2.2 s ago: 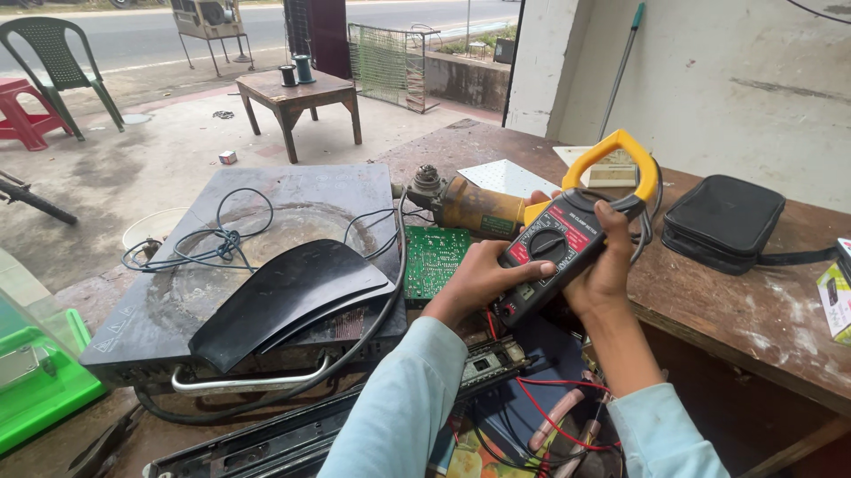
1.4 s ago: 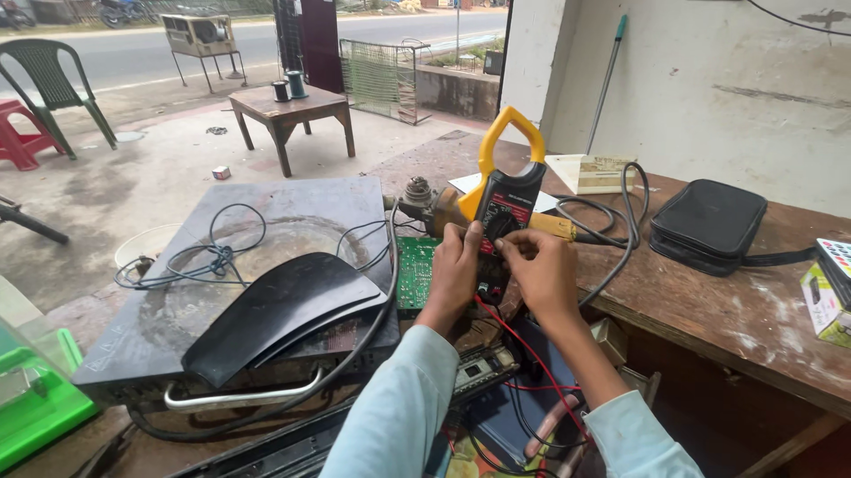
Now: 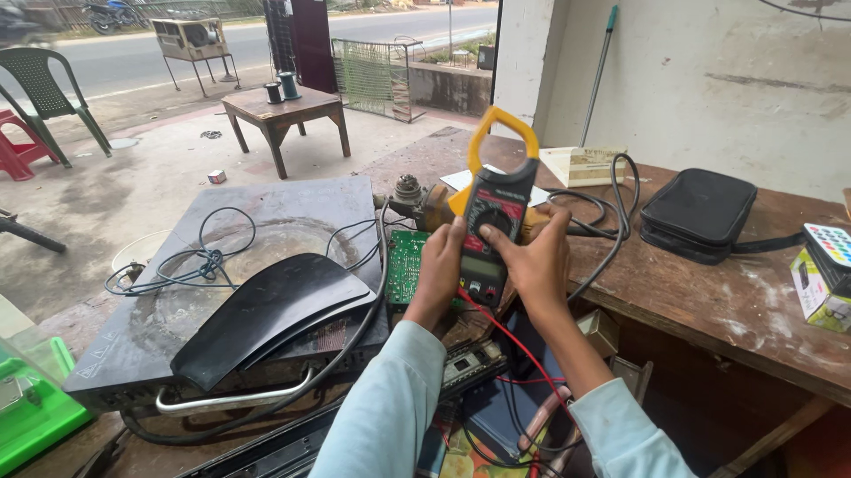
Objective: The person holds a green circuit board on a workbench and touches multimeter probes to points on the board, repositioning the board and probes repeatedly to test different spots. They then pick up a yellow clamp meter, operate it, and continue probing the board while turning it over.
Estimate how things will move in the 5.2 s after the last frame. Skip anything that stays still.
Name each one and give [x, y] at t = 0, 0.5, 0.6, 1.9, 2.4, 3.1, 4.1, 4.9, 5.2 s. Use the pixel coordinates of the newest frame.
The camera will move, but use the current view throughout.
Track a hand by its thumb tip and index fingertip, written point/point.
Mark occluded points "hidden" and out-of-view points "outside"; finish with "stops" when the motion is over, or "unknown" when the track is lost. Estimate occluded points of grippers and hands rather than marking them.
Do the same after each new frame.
black and yellow clamp meter with test leads: [495, 212] [518, 260] [517, 267] [555, 294] stops
green circuit board: [412, 267] [412, 267] [412, 267] [412, 267] [454, 281] [471, 242] [496, 245] [478, 266] [474, 268]
left hand: [460, 218]/[469, 239] [465, 228]/[463, 252] [443, 234]/[432, 244] [463, 261]/[418, 239] [438, 243]/[409, 243] [430, 211]/[422, 224] [423, 206]/[441, 205] [443, 206]/[466, 203] [456, 212]/[459, 201]
right hand: [486, 230]/[541, 212] [511, 233]/[520, 237] [506, 252]/[522, 247] [485, 355]/[486, 333] [485, 287]/[482, 282] [512, 257]/[510, 241] [509, 260]/[474, 238] [482, 250]/[483, 241] [481, 249]/[466, 239]

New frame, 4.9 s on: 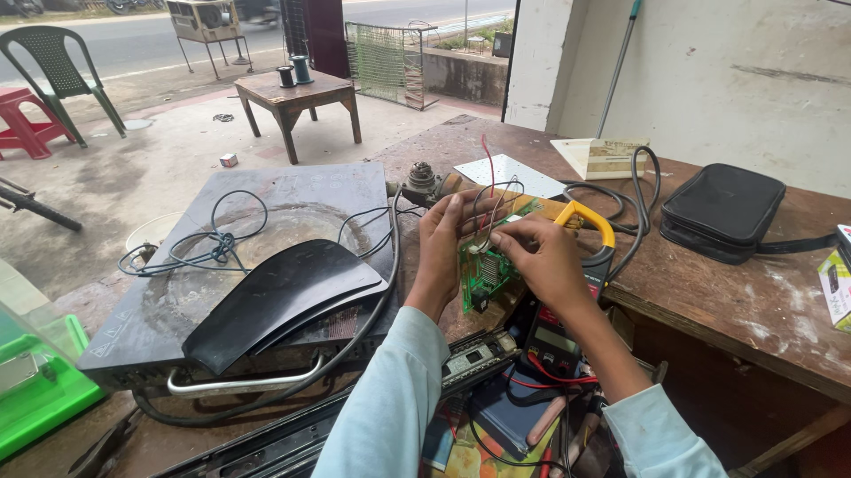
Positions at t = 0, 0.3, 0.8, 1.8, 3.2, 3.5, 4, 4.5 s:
green circuit board: [492, 258] [487, 260] [499, 256] [481, 261] [477, 243] [489, 243] [504, 239] [501, 242]
left hand: [456, 196]/[480, 193] [469, 202]/[473, 191] [463, 197]/[466, 195] [469, 246]/[451, 257] [463, 235]/[434, 238] [461, 218]/[456, 235] [477, 227]/[477, 232] [483, 235]/[474, 218]
right hand: [494, 242]/[496, 233] [493, 241]/[478, 230] [527, 230]/[546, 210] [498, 269]/[513, 237] [500, 262]/[525, 215] [504, 246]/[513, 261] [508, 263]/[505, 256] [519, 232]/[520, 254]

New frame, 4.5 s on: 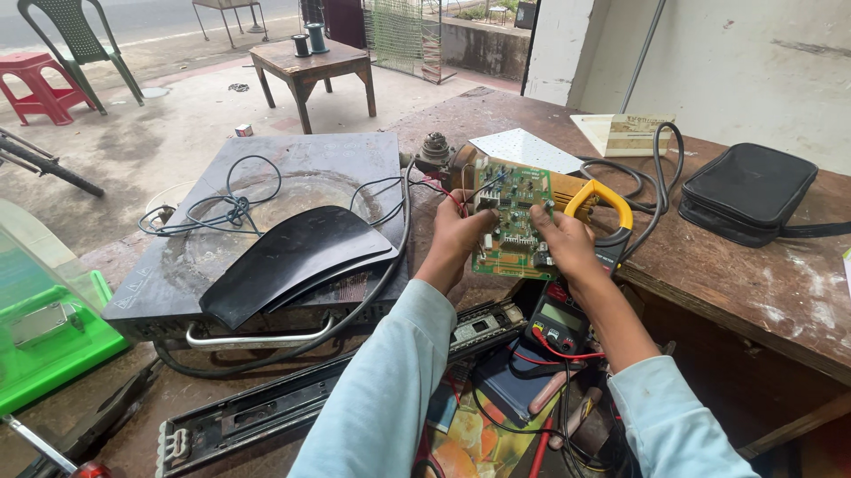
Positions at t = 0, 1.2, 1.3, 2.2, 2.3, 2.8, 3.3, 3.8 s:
green circuit board: [513, 219] [508, 212] [512, 208] [492, 213] [489, 221] [490, 231] [492, 263] [491, 257]
left hand: [496, 211]/[487, 194] [476, 194]/[459, 170] [478, 191]/[465, 175] [446, 199]/[451, 183] [446, 199]/[447, 188] [444, 204]/[436, 195] [480, 220]/[476, 165] [489, 242]/[451, 221]
right hand: [532, 210]/[532, 232] [535, 248]/[529, 201] [537, 236]/[531, 201] [579, 238]/[557, 189] [564, 236]/[550, 199] [515, 264]/[515, 238] [511, 270]/[507, 246] [506, 284]/[509, 243]

